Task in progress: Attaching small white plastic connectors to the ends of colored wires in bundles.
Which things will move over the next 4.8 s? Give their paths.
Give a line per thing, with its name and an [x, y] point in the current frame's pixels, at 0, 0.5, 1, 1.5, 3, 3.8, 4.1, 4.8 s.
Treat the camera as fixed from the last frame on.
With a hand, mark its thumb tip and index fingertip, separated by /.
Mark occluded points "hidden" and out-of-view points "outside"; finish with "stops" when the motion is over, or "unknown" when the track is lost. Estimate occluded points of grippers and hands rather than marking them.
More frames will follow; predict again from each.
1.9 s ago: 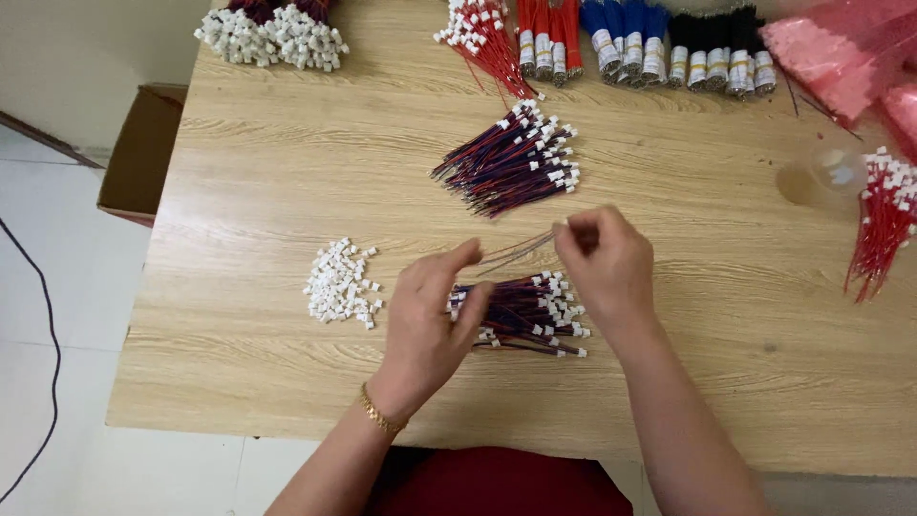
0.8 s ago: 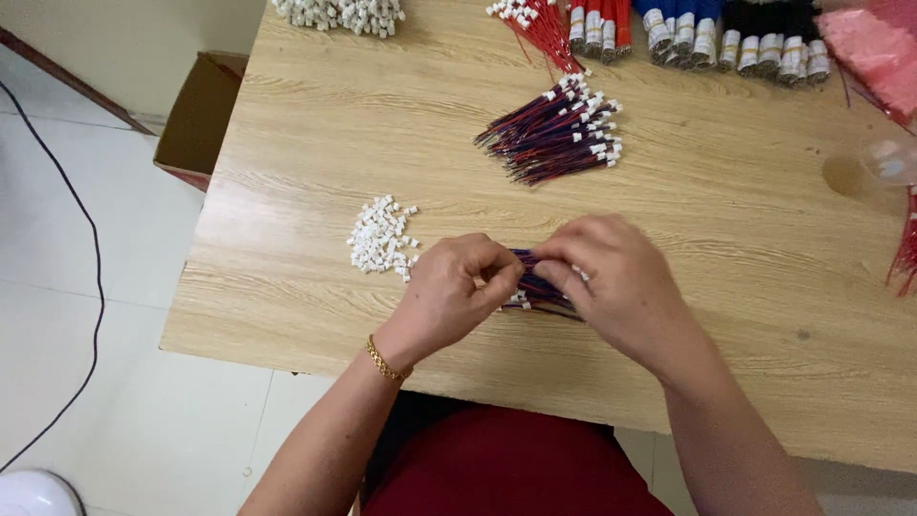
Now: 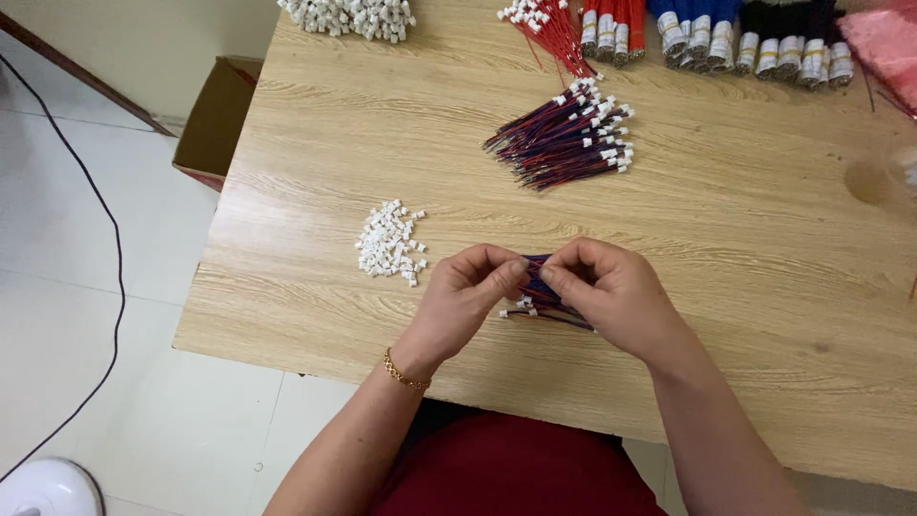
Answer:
red, blue and black wire set with white plug: [537, 267] [541, 258] [524, 257] [518, 253] [537, 273] [535, 277] [529, 278] [519, 274]
left hand: [522, 266]/[527, 266] [518, 266]/[518, 265] [437, 225]/[429, 199] [438, 215]/[437, 209] [511, 271]/[519, 260] [521, 276]/[526, 268] [520, 276]/[524, 271] [501, 262]/[510, 257]
right hand: [548, 274]/[544, 273] [544, 268]/[542, 247] [530, 262]/[529, 261] [523, 259]/[523, 259] [542, 283]/[541, 284] [540, 286]/[542, 292] [534, 282]/[534, 287] [528, 278]/[524, 272]

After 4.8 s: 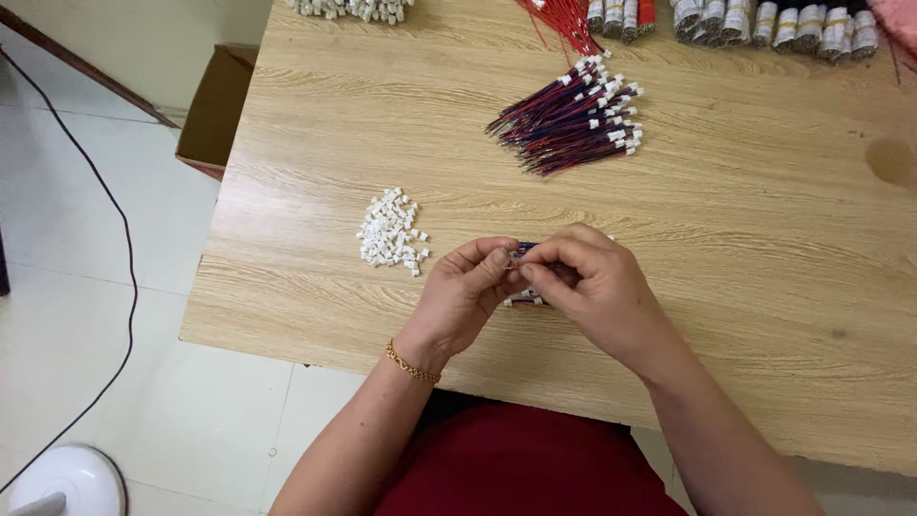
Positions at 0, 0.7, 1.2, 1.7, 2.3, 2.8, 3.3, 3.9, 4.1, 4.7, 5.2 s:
red, blue and black wire set with white plug: [521, 264] [532, 261] [528, 263] [529, 259] [529, 263] [522, 254] [525, 249] [547, 239] [545, 237] hidden hidden
red, blue and black wire set with white plug: hidden hidden hidden hidden hidden hidden hidden hidden [575, 151] [577, 184] [570, 223]
left hand: [503, 251]/[513, 246] [509, 254]/[520, 249] [517, 261]/[524, 254] [512, 257]/[517, 246] [521, 263]/[525, 254] [504, 253]/[511, 242] [502, 251]/[507, 242] [492, 249]/[502, 237] [496, 245]/[504, 234] [569, 208]/[568, 156] [563, 227]/[578, 217]
right hand: [530, 268]/[526, 262] [538, 263]/[542, 268] [532, 260]/[539, 272] [538, 270]/[538, 267] [530, 275]/[536, 277] [530, 256]/[525, 251] [535, 252]/[530, 240] [613, 148]/[611, 131] [606, 146]/[610, 127] [604, 194]/[607, 172] [584, 225]/[587, 202]

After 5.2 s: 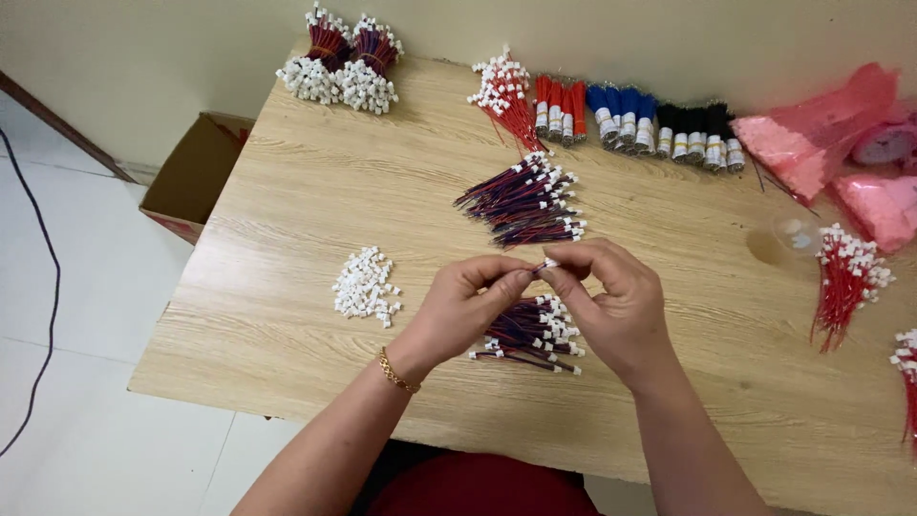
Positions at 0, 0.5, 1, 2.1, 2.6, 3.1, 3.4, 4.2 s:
red, blue and black wire set with white plug: [533, 268] [516, 288] [528, 289] [532, 277] [505, 290] [509, 288] [497, 292] [483, 289]
left hand: [527, 272]/[538, 265] [517, 288]/[524, 265] [523, 293]/[532, 292] [475, 286]/[477, 292] [486, 293]/[487, 307] [455, 273]/[472, 276] [481, 290]/[480, 290] [469, 285]/[473, 285]
right hand: [544, 269]/[546, 250] [547, 286]/[548, 271] [543, 294]/[548, 272] [595, 272]/[594, 254] [513, 288]/[513, 275] [509, 291]/[506, 293] [503, 293]/[502, 295] [490, 288]/[489, 290]

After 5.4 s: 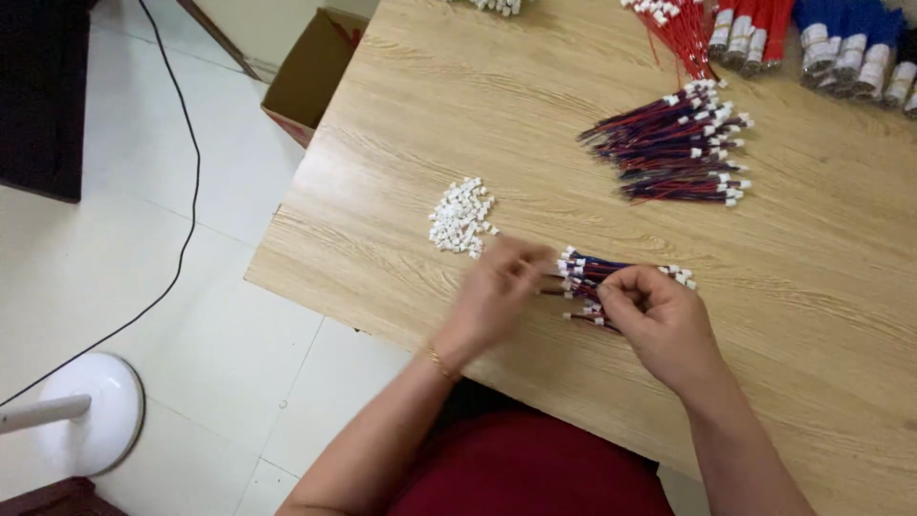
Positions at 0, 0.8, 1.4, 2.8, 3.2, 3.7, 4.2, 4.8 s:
small white plastic connector: hidden [546, 235] [580, 275] [587, 279] [586, 280] [590, 278] [590, 282] [595, 292]
left hand: [543, 267]/[549, 253] [541, 242]/[539, 232] [575, 270]/[585, 259] [583, 277]/[592, 265] [583, 275]/[593, 265] [589, 276]/[595, 265] [585, 280]/[592, 270] [590, 290]/[597, 280]

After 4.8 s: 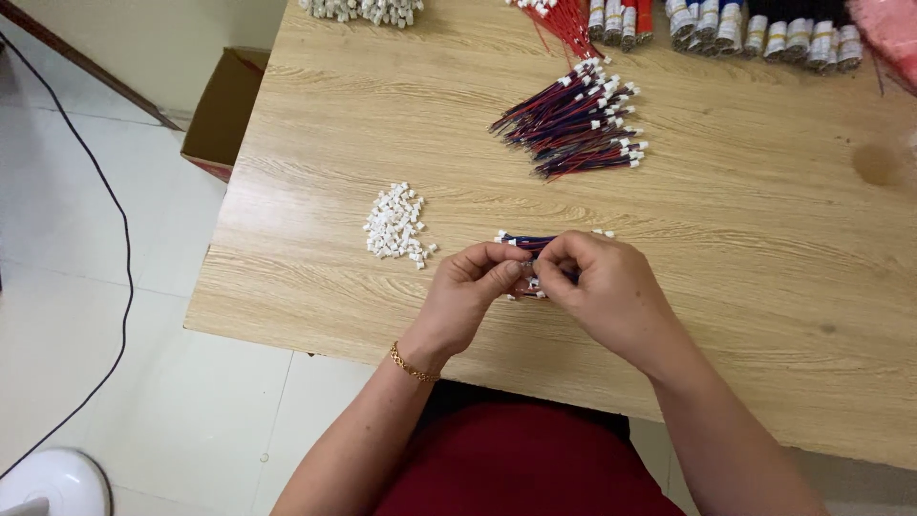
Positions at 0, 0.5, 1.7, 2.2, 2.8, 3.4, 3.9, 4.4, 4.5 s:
red, blue and black wire set with white plug: [533, 265] [562, 283] [558, 264] [541, 262] [529, 250] [531, 249] [537, 244] [553, 231] [556, 232]
small white plastic connector: [524, 265] [550, 279] hidden hidden [519, 248] [521, 247] [527, 246] hidden hidden
left hand: [520, 264]/[524, 254] [547, 280]/[554, 263] [545, 263]/[552, 252] [530, 266]/[535, 258] [514, 246]/[521, 238] [513, 248]/[520, 240] [520, 246]/[525, 237] stops
right hand: [539, 268]/[540, 269] [568, 289]/[570, 294] [568, 275]/[563, 274] [545, 272]/[544, 277] [531, 261]/[535, 256] [535, 251]/[540, 252] [541, 245]/[545, 246] [570, 208]/[573, 202] [621, 166]/[624, 160]

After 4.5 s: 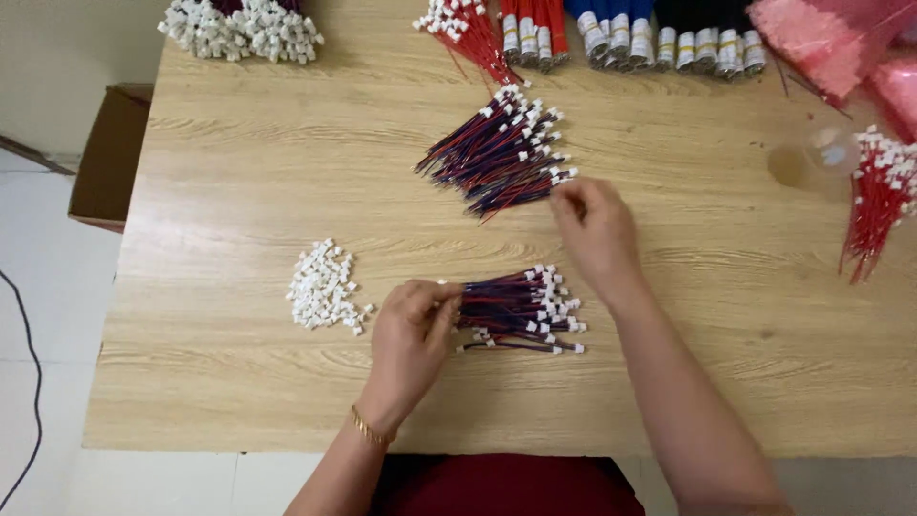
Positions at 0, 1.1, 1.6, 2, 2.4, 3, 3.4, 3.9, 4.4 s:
red, blue and black wire set with white plug: hidden [511, 269] [495, 298] [464, 327] [466, 306] [466, 294] [460, 328] [469, 302] [466, 315]
left hand: [456, 299]/[462, 289] [504, 271]/[514, 256] [433, 317]/[440, 320] [452, 332]/[453, 336] [421, 299]/[440, 299] [439, 302]/[446, 301] [441, 330]/[446, 322] [357, 257]/[351, 254] [429, 287]/[430, 277]
right hand: [554, 204]/[557, 196] [516, 271]/[512, 256] [554, 291]/[552, 272] [473, 333]/[470, 325] [473, 324]/[471, 317] [475, 302]/[472, 301] [470, 328]/[468, 324] [473, 305]/[474, 303] [467, 323]/[471, 322]

